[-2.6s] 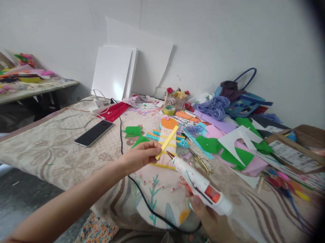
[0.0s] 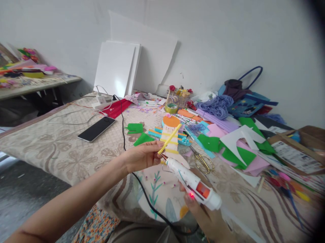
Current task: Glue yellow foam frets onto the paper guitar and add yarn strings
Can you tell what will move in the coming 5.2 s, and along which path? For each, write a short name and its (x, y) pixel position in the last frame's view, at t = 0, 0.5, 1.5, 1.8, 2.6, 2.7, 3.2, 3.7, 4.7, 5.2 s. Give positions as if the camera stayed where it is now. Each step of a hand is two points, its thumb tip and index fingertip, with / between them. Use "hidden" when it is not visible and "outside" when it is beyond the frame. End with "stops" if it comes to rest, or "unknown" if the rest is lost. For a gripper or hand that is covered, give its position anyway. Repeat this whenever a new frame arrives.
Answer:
yellow foam strip: (170, 138) (170, 140) (169, 144) (168, 145) (165, 148) (165, 148) (164, 150) (164, 150) (167, 146) (168, 142)
white hot glue gun: (192, 182) (192, 181) (196, 178) (198, 177) (202, 174) (203, 173) (207, 169) (209, 168) (197, 176) (190, 181)
left hand: (165, 147)/(161, 147) (165, 148)/(162, 149) (163, 151)/(161, 153) (162, 153)/(162, 154) (158, 154)/(158, 155) (157, 155)/(157, 156) (155, 156)/(155, 156) (155, 156)/(156, 156) (160, 153)/(160, 154) (162, 150)/(161, 151)
right hand: (186, 193)/(181, 190) (187, 190)/(180, 189) (188, 187)/(183, 185) (188, 186)/(184, 187) (192, 183)/(191, 194) (193, 182)/(193, 193) (195, 179)/(194, 187) (197, 176)/(195, 185) (188, 187)/(188, 197) (181, 198)/(179, 187)

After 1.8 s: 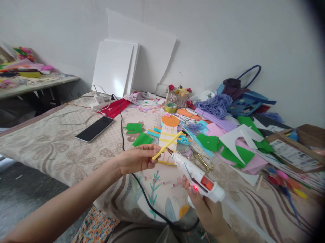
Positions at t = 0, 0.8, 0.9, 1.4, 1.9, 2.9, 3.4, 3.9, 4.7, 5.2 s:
yellow foam strip: (167, 145) (164, 148) (164, 148) (163, 150) (162, 150) (166, 146) (167, 142) (166, 141) stops
white hot glue gun: (197, 176) (201, 173) (203, 172) (206, 169) (208, 167) (196, 176) (189, 181) (186, 183) (188, 180) (185, 183)
left hand: (161, 153)/(161, 154) (157, 154)/(157, 155) (156, 155)/(156, 156) (154, 156)/(154, 156) (154, 156)/(154, 156) (159, 153)/(159, 154) (161, 150)/(160, 151) stops
right hand: (187, 186)/(184, 186) (191, 183)/(191, 193) (192, 181)/(192, 192) (194, 179)/(193, 187) (196, 175)/(194, 185) (188, 186)/(187, 197) (180, 198)/(178, 187) (179, 199)/(179, 193) (181, 194)/(177, 188) (178, 198)/(175, 193)

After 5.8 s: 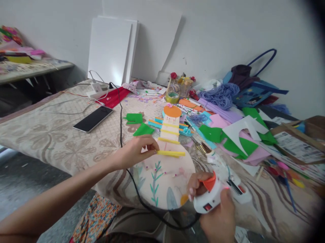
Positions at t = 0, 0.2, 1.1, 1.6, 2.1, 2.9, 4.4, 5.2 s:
yellow foam strip: (168, 153) (166, 153) (167, 161) (167, 163) (167, 163) (166, 164) (165, 164) (162, 162)
white hot glue gun: (222, 181) (223, 180) (213, 177) (215, 181) (215, 183) (214, 183) (211, 181) (207, 178)
left hand: (156, 151)/(158, 153) (156, 154)/(158, 158) (156, 158)/(158, 162) (155, 160)/(158, 163) (154, 160)/(158, 164) (154, 161)/(157, 164) (155, 162)/(157, 165) (146, 156)/(153, 156)
right hand: (224, 186)/(200, 186) (217, 184)/(198, 177) (198, 183)/(197, 171) (199, 187)/(200, 171) (196, 189)/(198, 174) (197, 188)/(197, 176) (195, 188)/(195, 176) (191, 186)/(189, 178)

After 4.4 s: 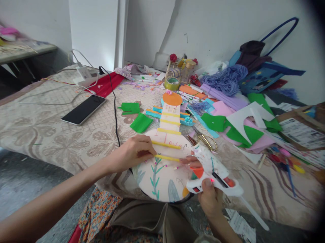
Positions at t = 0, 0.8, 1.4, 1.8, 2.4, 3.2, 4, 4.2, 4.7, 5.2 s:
white hot glue gun: (214, 171) (210, 169) (211, 169) (216, 171) (210, 169) (206, 167) (203, 165) (203, 166) (222, 183) (131, 95)
left hand: (154, 154)/(156, 158) (145, 149)/(152, 149) (145, 155)/(150, 157) (145, 155)/(151, 158) (145, 156)/(160, 158) (145, 158)/(158, 159) (147, 166)/(159, 159) (147, 168)/(159, 160) (142, 161)/(154, 150) (141, 141)/(127, 131)
right hand: (197, 179)/(196, 167) (193, 178)/(190, 169) (194, 177)/(193, 165) (200, 178)/(198, 164) (194, 178)/(189, 168) (191, 176)/(186, 175) (191, 174)/(186, 172) (192, 171)/(187, 173) (207, 194)/(193, 176) (115, 96)/(124, 112)

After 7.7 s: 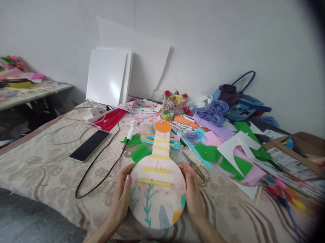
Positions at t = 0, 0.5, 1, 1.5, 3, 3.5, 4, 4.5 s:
decorated paper guitar: (157, 180) (154, 170) stops
left hand: (130, 175)/(133, 167) (130, 165)/(134, 159) (127, 162)/(131, 154) (141, 189)/(149, 176) (143, 191)/(149, 179) (144, 192)/(152, 178) (145, 193)/(152, 178) (141, 190)/(147, 175)
right hand: (189, 174)/(182, 166) (182, 163)/(178, 157) (188, 162)/(184, 156) (171, 188)/(163, 173) (168, 190)/(160, 173) (167, 188)/(159, 174) (167, 187)/(158, 174) (173, 188)/(164, 174)

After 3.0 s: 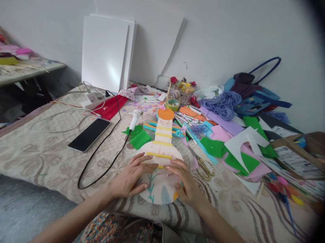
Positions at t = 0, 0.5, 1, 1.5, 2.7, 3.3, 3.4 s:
left hand: (149, 186)/(154, 174) (150, 187)/(157, 172) (151, 188)/(157, 172) (147, 185)/(153, 170) (139, 180)/(145, 171) stops
right hand: (175, 186)/(166, 169) (174, 184)/(165, 170) (174, 184)/(165, 169) (181, 185)/(170, 169) (180, 181)/(170, 170) stops

